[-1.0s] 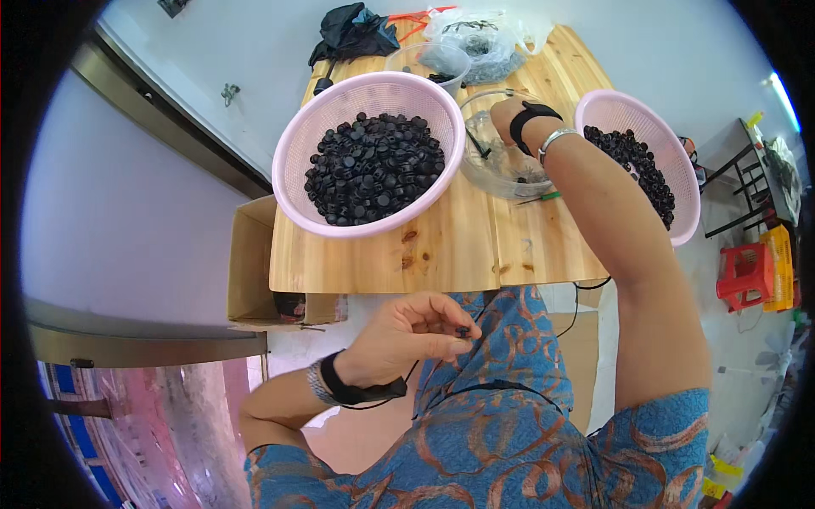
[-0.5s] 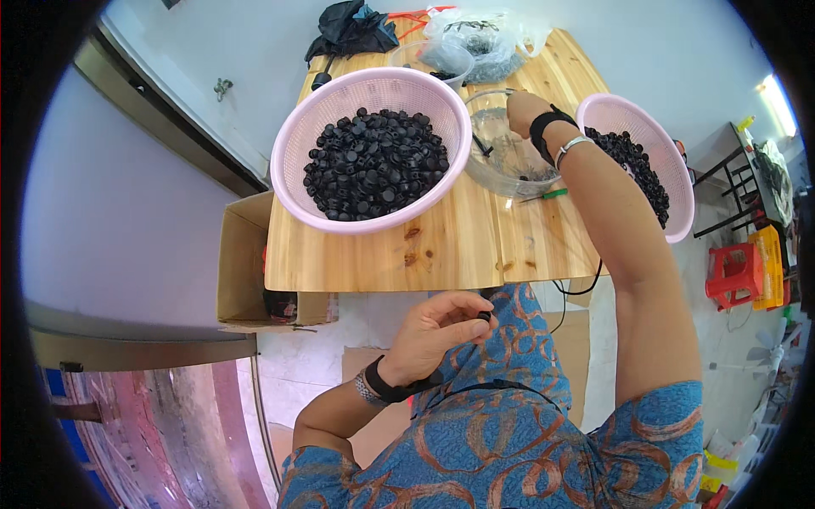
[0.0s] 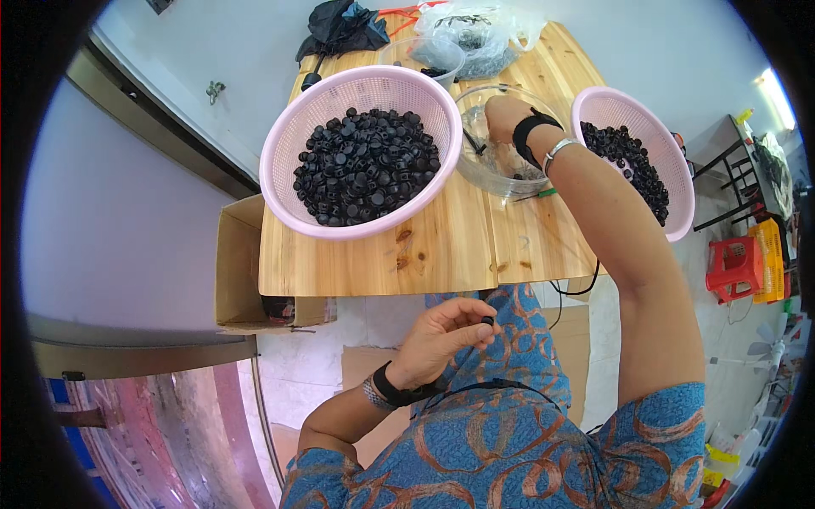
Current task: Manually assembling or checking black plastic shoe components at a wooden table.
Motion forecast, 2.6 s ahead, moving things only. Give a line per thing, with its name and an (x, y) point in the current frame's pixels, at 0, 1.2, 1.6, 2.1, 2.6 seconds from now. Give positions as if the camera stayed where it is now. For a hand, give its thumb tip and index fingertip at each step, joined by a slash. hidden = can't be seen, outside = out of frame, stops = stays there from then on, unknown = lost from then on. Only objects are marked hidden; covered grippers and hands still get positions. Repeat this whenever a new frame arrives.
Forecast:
small black plastic cap: (488, 321) (477, 304) (483, 265) (520, 289) (540, 302)
tiny metal insert: hidden (505, 141) (501, 180) (531, 288) hidden
left hand: (484, 330)/(491, 313) (472, 311)/(479, 296) (472, 276)/(481, 258) (511, 302)/(511, 279) (535, 314)/(531, 292)
right hand: (496, 132)/(500, 127) (504, 114)/(501, 119) (519, 165)/(509, 161) (543, 288)/(536, 281) (560, 306)/(558, 297)

